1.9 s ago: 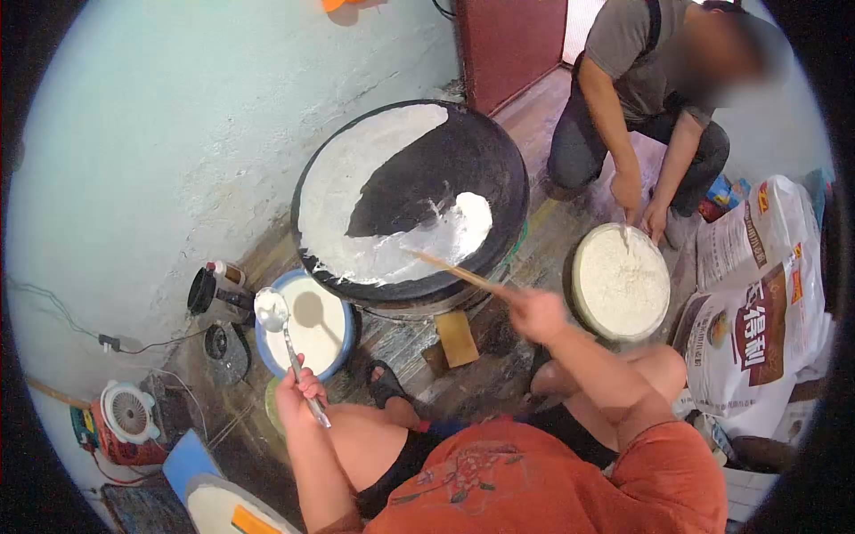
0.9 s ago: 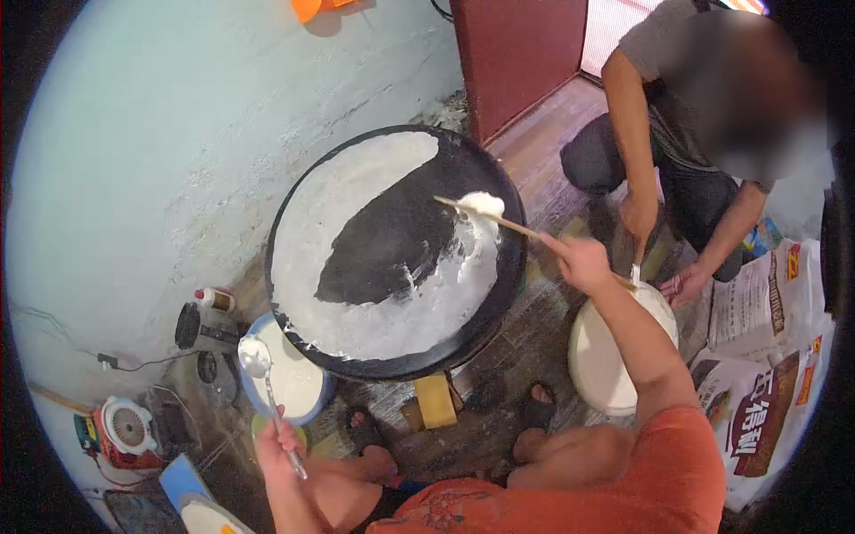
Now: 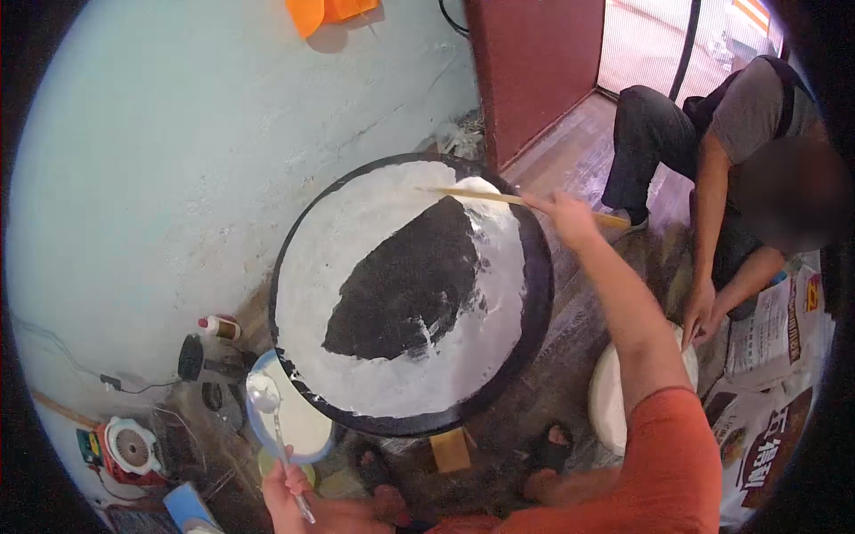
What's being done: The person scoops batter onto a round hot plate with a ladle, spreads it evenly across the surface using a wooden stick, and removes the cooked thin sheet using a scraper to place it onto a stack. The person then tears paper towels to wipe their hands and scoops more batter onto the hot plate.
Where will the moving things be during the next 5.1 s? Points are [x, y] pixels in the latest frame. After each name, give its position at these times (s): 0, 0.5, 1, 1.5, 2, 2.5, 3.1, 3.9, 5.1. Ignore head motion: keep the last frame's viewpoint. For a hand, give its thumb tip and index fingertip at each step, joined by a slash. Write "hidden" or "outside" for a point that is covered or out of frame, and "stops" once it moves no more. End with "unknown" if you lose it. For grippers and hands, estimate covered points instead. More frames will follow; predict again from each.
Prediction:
metal ladle: [281, 442] [280, 446] [275, 457] [269, 464] [267, 469] stops
wooden spreading stick: [524, 202] [524, 229] [459, 271] [463, 274] [428, 307] [394, 341] [393, 362] [413, 354] [498, 319]
left hand: [277, 459]/[288, 449] [277, 462]/[289, 452] [275, 471]/[284, 463] [270, 478]/[280, 469] stops
right hand: [561, 216]/[537, 202] [541, 249]/[532, 240] [500, 285]/[490, 275] [482, 301]/[479, 291] [459, 327]/[455, 314] [433, 353]/[430, 341] [429, 398]/[416, 374] [448, 394]/[439, 368] [517, 367]/[518, 343]

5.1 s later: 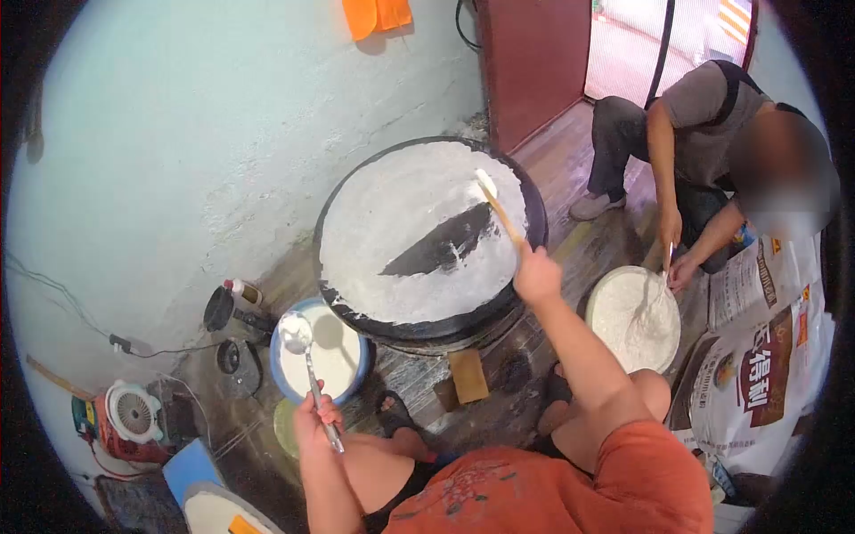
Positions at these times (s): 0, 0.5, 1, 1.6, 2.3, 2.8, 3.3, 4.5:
wooden spreading stick: [512, 230] [514, 240] [525, 239] [448, 296] [471, 294] [481, 289] [476, 294] [510, 287]
right hand: [528, 265]/[527, 249] [539, 246]/[531, 239] [531, 265]/[524, 256] [475, 303]/[467, 293] [496, 338]/[489, 313] [504, 330]/[502, 304] [515, 328]/[513, 303] [548, 306]/[541, 294]

